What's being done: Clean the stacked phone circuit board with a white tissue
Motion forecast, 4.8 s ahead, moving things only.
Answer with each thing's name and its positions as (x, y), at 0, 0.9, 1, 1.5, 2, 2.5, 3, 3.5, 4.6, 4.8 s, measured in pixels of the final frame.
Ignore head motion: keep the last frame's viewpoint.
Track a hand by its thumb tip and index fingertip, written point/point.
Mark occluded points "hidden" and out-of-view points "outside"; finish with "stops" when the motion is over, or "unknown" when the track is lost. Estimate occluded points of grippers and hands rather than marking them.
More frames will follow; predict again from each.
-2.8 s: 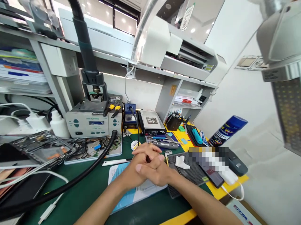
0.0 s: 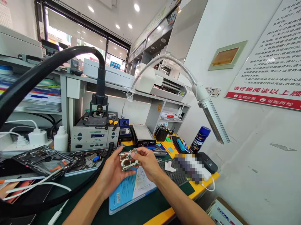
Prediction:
stacked phone circuit board: (128, 160) (125, 162) (126, 162) (124, 162) (123, 164) (123, 166) (125, 163) (125, 162) (125, 164) (125, 164)
white tissue: (169, 167) (167, 166) (168, 167) (130, 158) (127, 160) (126, 163) (124, 163) (125, 165) (128, 162) (128, 162)
left hand: (126, 148)/(134, 152) (124, 152)/(131, 151) (125, 152)/(132, 150) (122, 150)/(131, 150) (122, 152)/(127, 153) (125, 152)/(128, 155) stops
right hand: (131, 154)/(132, 153) (169, 166)/(166, 161) (168, 165)/(167, 166) (135, 155)/(132, 156) (129, 157)/(126, 159) (128, 164)/(125, 164) (124, 169)/(122, 169) (123, 173)/(120, 174) (127, 168)/(125, 168) (128, 167)/(126, 167)

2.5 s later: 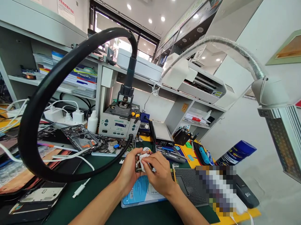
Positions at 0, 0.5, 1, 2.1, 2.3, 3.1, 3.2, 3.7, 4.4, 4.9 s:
white tissue: (143, 160) (143, 160) (144, 161) (147, 160) (147, 160) (149, 162) stops
left hand: (143, 149)/(146, 153) (145, 150)/(149, 154) (145, 150)/(149, 154) (144, 149)/(148, 152) (145, 149)/(148, 153) (150, 150)/(152, 154) (149, 149)/(153, 154) stops
right hand: (145, 162)/(142, 161) (141, 166)/(139, 166) (139, 171)/(137, 170) (144, 166)/(142, 165) (145, 166)/(143, 165) (150, 158)/(148, 152) (150, 158)/(149, 151) (150, 158)/(149, 152) (152, 158)/(150, 157) (150, 157)/(149, 155)

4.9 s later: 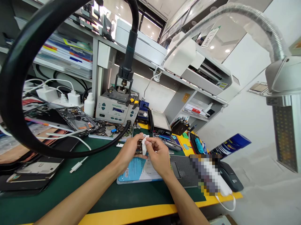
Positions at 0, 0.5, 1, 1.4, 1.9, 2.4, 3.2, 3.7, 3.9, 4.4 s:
stacked phone circuit board: (140, 148) (140, 148) (140, 147) (140, 146) (146, 138) (137, 140) (137, 142) (137, 145) stops
white tissue: (144, 145) (145, 147) (144, 148) (146, 148) (154, 140) (151, 145) (140, 149) (141, 150) stops
left hand: (145, 133)/(150, 140) (147, 137)/(148, 147) (147, 134)/(148, 145) (147, 132)/(149, 141) (141, 126)/(146, 133) (141, 130)/(145, 131) (142, 133)/(147, 136) (144, 134)/(148, 137) stops
right hand: (147, 142)/(145, 140) (146, 141)/(147, 139) (146, 142)/(146, 141) (148, 144)/(147, 141) (157, 140)/(154, 138) (157, 141)/(151, 139) (142, 150)/(139, 150) (143, 150)/(141, 153) (144, 149)/(144, 153) (146, 149)/(146, 152)

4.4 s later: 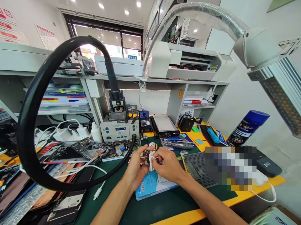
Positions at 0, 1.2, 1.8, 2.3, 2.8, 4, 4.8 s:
stacked phone circuit board: (146, 158) (147, 159) (146, 159) (145, 160) (146, 162) (148, 166) (152, 165)
left hand: (148, 146)/(153, 147) (150, 146)/(155, 147) (151, 147)/(155, 148) (151, 147)/(156, 148) (151, 146)/(155, 149) (156, 147)/(159, 151) (158, 148)/(157, 158)

